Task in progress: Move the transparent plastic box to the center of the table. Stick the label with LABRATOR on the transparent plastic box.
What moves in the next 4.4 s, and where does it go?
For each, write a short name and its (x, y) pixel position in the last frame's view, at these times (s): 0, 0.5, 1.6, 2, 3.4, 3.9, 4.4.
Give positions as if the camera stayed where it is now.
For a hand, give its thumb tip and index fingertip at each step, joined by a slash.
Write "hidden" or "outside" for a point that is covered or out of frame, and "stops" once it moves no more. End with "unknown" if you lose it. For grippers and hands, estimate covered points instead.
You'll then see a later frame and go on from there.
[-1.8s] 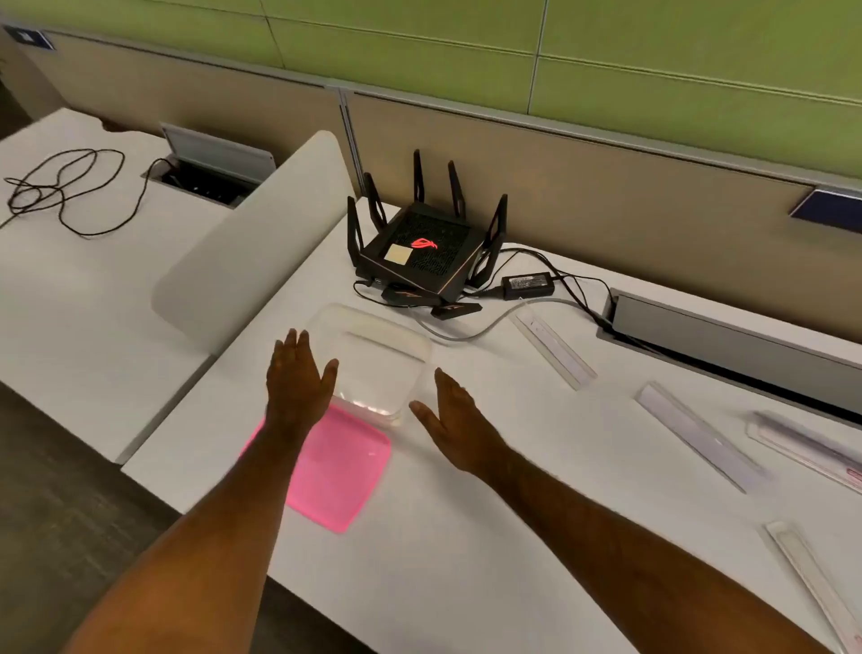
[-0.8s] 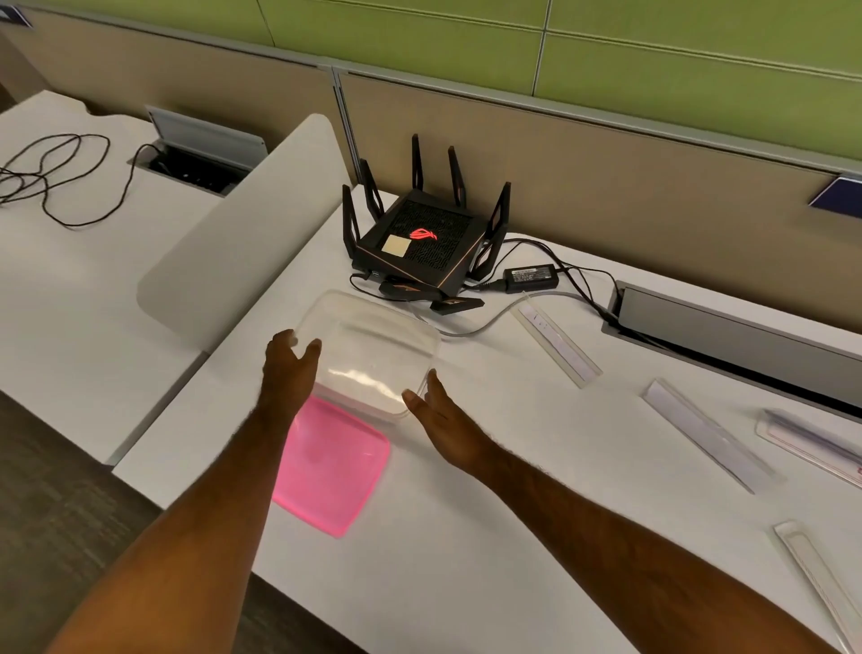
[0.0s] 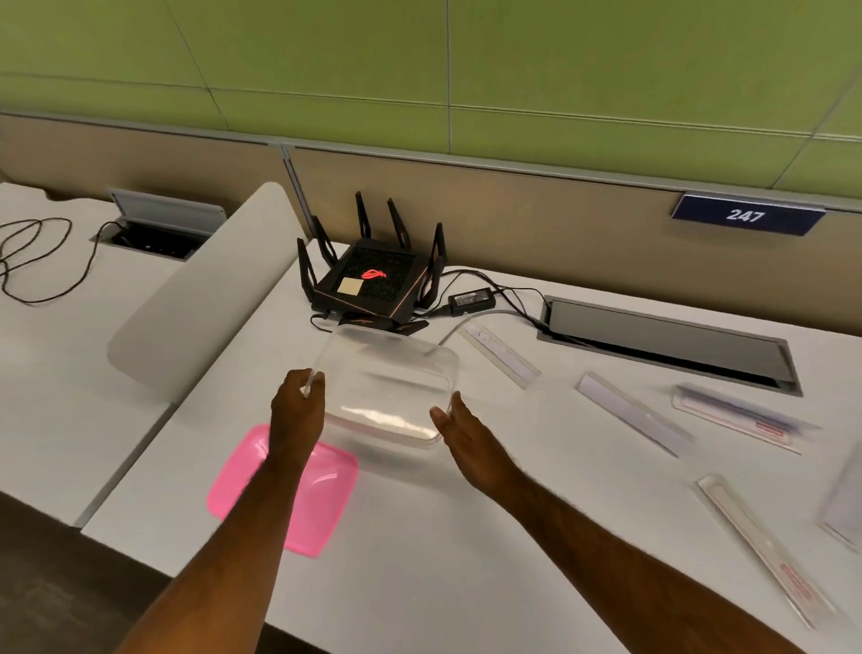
transparent plastic box: (382, 386) (452, 409) (652, 525) (660, 570) (628, 592) stops
left hand: (318, 377)/(315, 375) (371, 404)/(373, 399) (573, 523)/(579, 518) (594, 568)/(597, 561) (581, 522)/(576, 507) (547, 432)/(534, 400) (538, 359)/(522, 340)
right hand: (434, 408)/(455, 391) (529, 438)/(534, 413) (800, 605)/(810, 590) outside/(821, 651) (753, 600)/(785, 568) (669, 500)/(687, 466) (612, 430)/(623, 407)

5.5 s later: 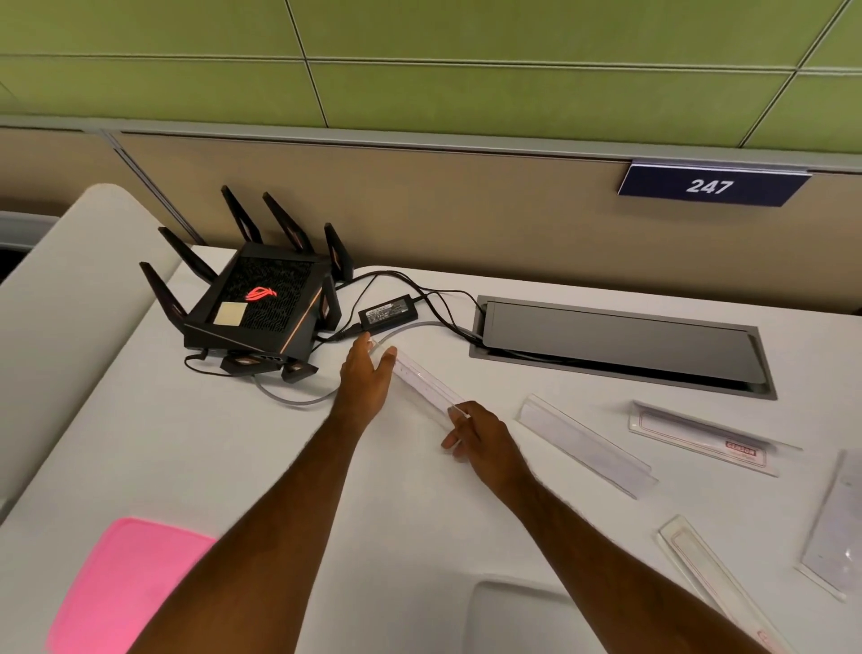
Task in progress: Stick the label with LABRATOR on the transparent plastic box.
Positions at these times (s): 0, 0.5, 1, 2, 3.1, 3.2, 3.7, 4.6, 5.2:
LABRADOR label in clear holder: (424, 383) (425, 396) (448, 434) (530, 520) (613, 612) (614, 615) (609, 618) (591, 637) (566, 641)
left hand: (392, 348)/(367, 334) (391, 396)/(378, 349) (402, 447)/(394, 382) (460, 555)/(460, 496) outside/(541, 585) outside/(543, 588) outside/(541, 598) outside/(538, 641) outside/(514, 620)
right hand: (457, 410)/(448, 418) (477, 425)/(462, 434) (513, 457)/(488, 480) (645, 550)/(648, 609) outside/(751, 649) outside outside outside/(681, 651) outside/(648, 641)

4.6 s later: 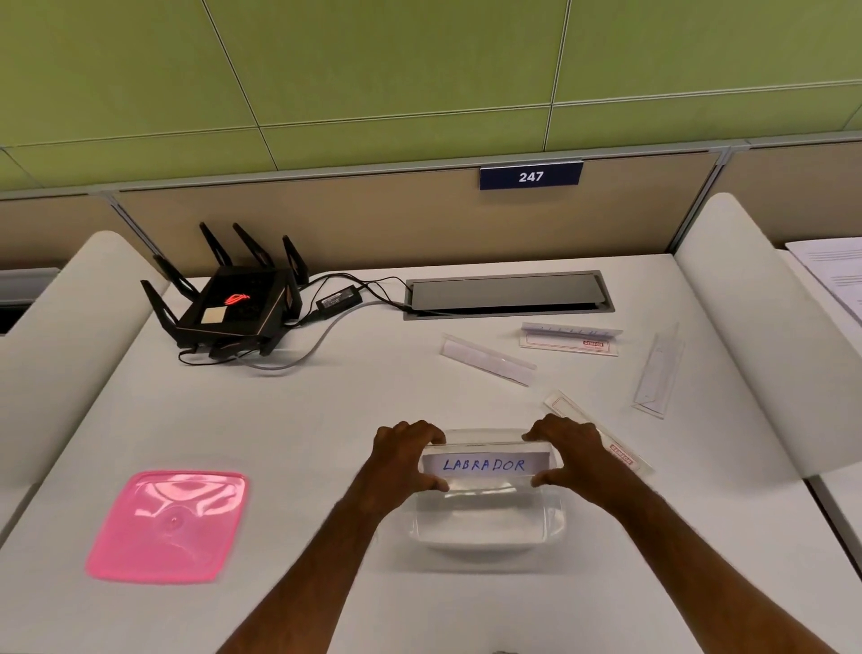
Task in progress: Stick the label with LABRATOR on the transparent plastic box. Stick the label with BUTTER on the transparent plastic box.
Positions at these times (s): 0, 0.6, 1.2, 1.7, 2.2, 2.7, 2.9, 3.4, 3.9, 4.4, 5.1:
LABRADOR label in clear holder: (485, 463) (474, 475) stops
left hand: (450, 489)/(440, 444) (438, 483)/(432, 453) (426, 467)/(427, 462) (416, 497)/(417, 485) (420, 494)/(424, 480) (440, 420)/(436, 425) (436, 409)/(435, 398) (434, 389)/(418, 363) (450, 363)/(436, 341) (451, 372)/(435, 346) (456, 388)/(446, 348)
right hand: (530, 484)/(526, 440) (516, 469)/(513, 447) (525, 476)/(511, 462) (524, 476)/(509, 465) (519, 476)/(515, 475) (513, 413)/(522, 431) (528, 408)/(530, 422) (523, 405)/(531, 395) (526, 376)/(530, 375) (533, 371)/(527, 379) (548, 372)/(537, 382)

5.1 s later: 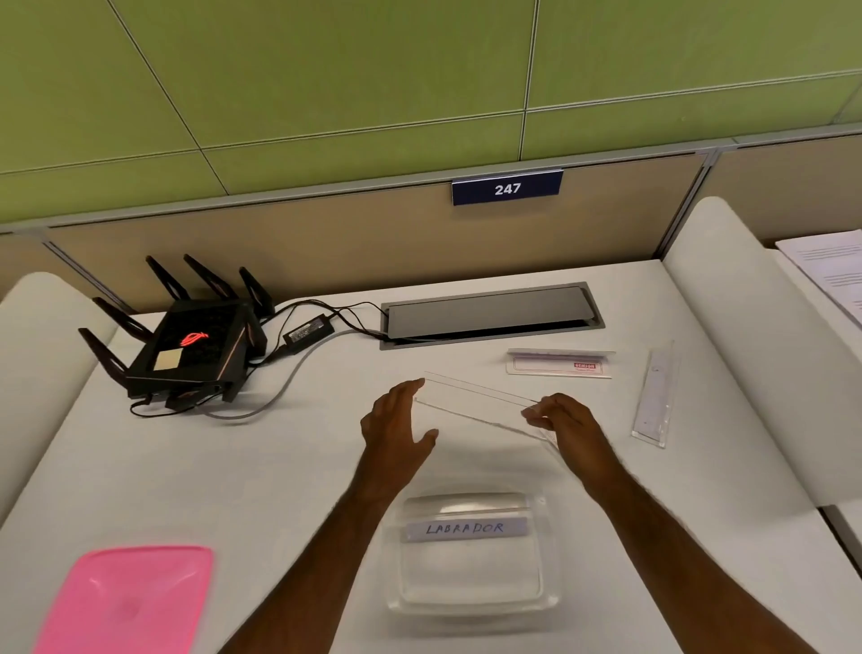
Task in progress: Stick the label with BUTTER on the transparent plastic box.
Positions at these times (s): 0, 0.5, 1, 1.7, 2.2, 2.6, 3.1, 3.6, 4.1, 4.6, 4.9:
BUTTER label in clear holder: (480, 407) (481, 452) (483, 486) (474, 514) (477, 517) (474, 526) (468, 555) (461, 574) (464, 579) (462, 576) (458, 572)
left hand: (436, 432)/(421, 383) (419, 451)/(413, 406) (418, 499)/(407, 448) (409, 535)/(398, 472) (413, 546)/(400, 486) (411, 563)/(399, 505) (408, 605)/(390, 550) (400, 597)/(390, 574) (407, 585)/(400, 578) (400, 581)/(399, 573) (395, 632)/(397, 601)
right hand: (545, 408)/(532, 420) (550, 430)/(532, 444) (561, 428)/(533, 448) (529, 533)/(529, 473) (532, 539)/(533, 481) (532, 549)/(530, 496) (523, 580)/(519, 527) (518, 601)/(515, 556) (530, 569)/(524, 552) (522, 569)/(518, 558) (513, 578)/(512, 558)

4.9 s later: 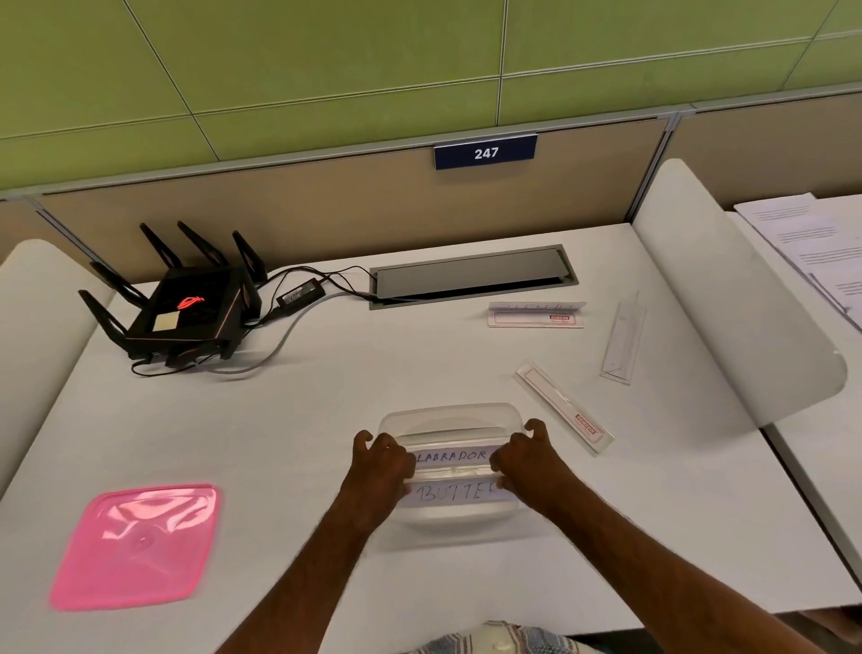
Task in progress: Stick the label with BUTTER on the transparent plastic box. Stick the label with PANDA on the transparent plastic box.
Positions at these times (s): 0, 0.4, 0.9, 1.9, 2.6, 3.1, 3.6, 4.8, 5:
PANDA label in clear holder: (564, 407) (564, 407) (564, 407) (600, 362) (610, 346) (581, 363) (539, 380) (461, 402) (458, 403)
left hand: (401, 519)/(404, 491) (434, 451)/(429, 454) (486, 398)/(479, 378) (540, 386)/(526, 357) (535, 381)/(530, 338) (500, 377)/(506, 328) (475, 395)/(476, 346) (429, 428)/(414, 384) (426, 430)/(411, 387)
right hand: (501, 481)/(500, 467) (487, 440)/(496, 450) (577, 422)/(585, 424) (611, 428)/(609, 442) (623, 399)/(608, 390) (603, 403)/(582, 395) (578, 393)/(560, 392) (513, 426)/(514, 380) (510, 427)/(511, 378)

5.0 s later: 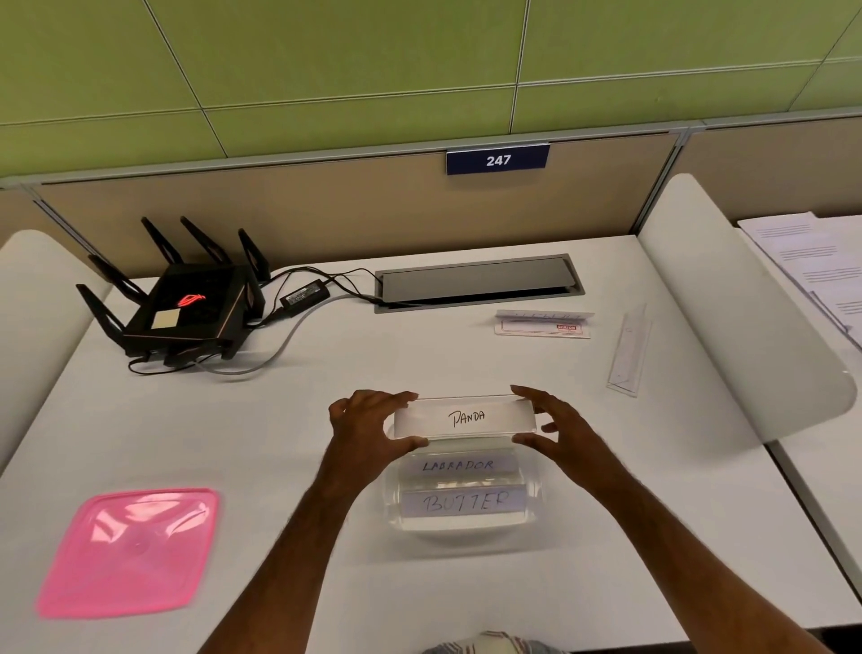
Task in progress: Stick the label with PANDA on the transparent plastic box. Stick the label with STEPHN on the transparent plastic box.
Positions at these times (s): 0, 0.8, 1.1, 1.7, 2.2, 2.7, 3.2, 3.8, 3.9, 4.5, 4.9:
PANDA label in clear holder: (466, 417) (463, 452) (462, 462) (459, 460) (462, 460) (453, 456) (451, 478) stops
left hand: (429, 442)/(412, 397) (426, 481)/(408, 440) (422, 490)/(408, 452) (406, 457)/(399, 456) (408, 466)/(407, 460) (423, 449)/(418, 442) (448, 386)/(440, 389) (491, 324)/(470, 319) (494, 320)/(472, 316) (514, 309)/(490, 306) (514, 311)/(493, 307)
right hand: (513, 437)/(514, 388) (505, 464)/(507, 431) (505, 468)/(508, 445) (526, 455)/(514, 460) (535, 448)/(517, 452) (490, 440)/(484, 435) (529, 389)/(528, 385) (557, 336)/(588, 325) (559, 329)/(589, 321) (563, 321)/(583, 316) (570, 318)/(588, 315)

